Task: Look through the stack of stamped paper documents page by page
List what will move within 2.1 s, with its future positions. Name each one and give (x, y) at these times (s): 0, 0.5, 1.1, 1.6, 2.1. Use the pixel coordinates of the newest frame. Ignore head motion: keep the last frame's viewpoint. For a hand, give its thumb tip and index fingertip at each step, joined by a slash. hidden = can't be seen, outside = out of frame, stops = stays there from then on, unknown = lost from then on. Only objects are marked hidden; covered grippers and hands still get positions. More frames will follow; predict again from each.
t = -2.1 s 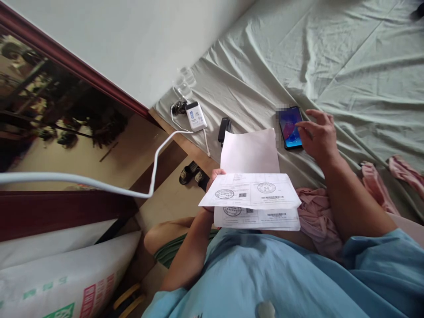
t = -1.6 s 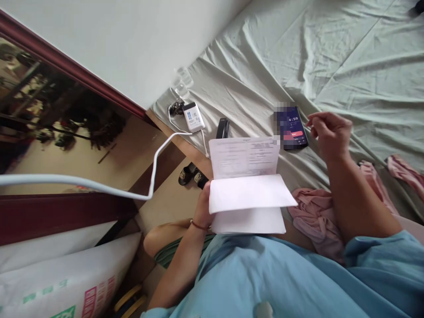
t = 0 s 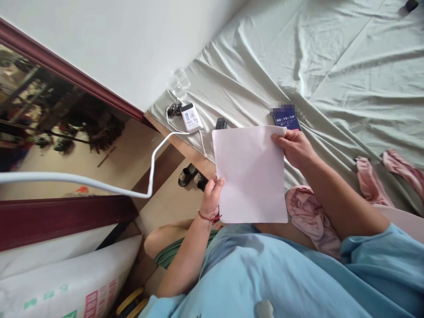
left hand: (223, 177)/(225, 178) (224, 183)/(222, 194) (225, 182)/(222, 192) (224, 181)/(223, 190) unknown
right hand: (271, 137)/(271, 141) (273, 136)/(275, 139) (269, 142)/(268, 145) (263, 147)/(267, 148) (304, 203)/(298, 201)

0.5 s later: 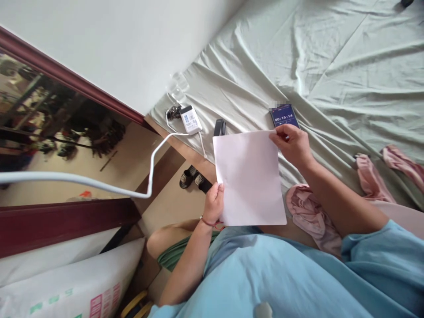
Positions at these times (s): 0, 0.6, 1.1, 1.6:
right hand: (272, 135)/(274, 138) (268, 141)/(268, 144) (262, 146)/(266, 147) (303, 201)/(298, 199)

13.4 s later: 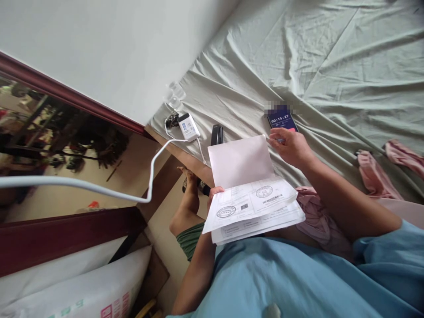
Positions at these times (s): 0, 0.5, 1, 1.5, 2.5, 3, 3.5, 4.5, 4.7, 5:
stack of stamped white paper documents: (246, 183) (246, 183) (246, 183) (246, 184) (255, 185) (256, 185) (255, 190) (258, 192) (253, 191) (249, 187)
right hand: (269, 141)/(268, 133) (267, 143)/(265, 137) (275, 133)/(272, 132) (276, 128)/(275, 127) (260, 143)/(258, 150) (260, 142)/(259, 147) (259, 146)/(261, 154) (259, 149)/(264, 154) (261, 149)/(266, 155) (261, 151)/(268, 158)

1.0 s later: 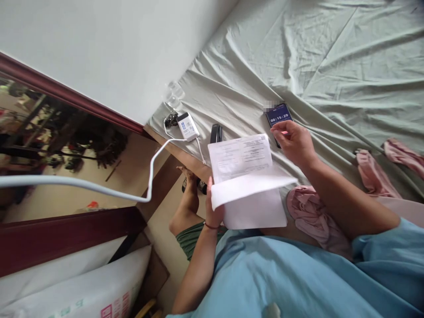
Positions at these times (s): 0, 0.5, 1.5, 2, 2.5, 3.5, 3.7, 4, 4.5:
stack of stamped white paper documents: (246, 182) (245, 183) (254, 184) (256, 184) (254, 189) (257, 191) (253, 190) (248, 187) (249, 183)
left hand: (222, 189)/(215, 177) (221, 189)/(221, 191) unknown
right hand: (274, 132)/(271, 131) (276, 127)/(274, 127) (259, 143)/(257, 149) (260, 141)/(258, 147) (258, 146)/(260, 153) (258, 149)/(263, 154) (260, 148)/(266, 154) (260, 151)/(267, 157) (260, 147)/(269, 154)

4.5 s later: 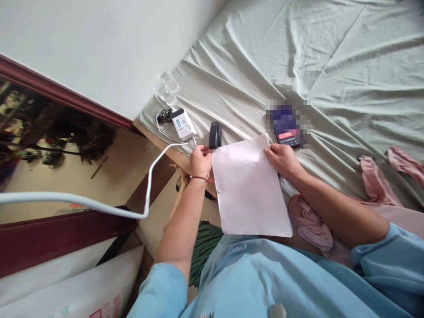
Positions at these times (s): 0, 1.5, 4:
stack of stamped white paper documents: (249, 187) (250, 189) (258, 192)
left hand: (212, 151)/(208, 148) (204, 177)/(213, 177) unknown
right hand: (262, 150)/(271, 158) (260, 153)/(260, 155) (262, 150)/(269, 158)

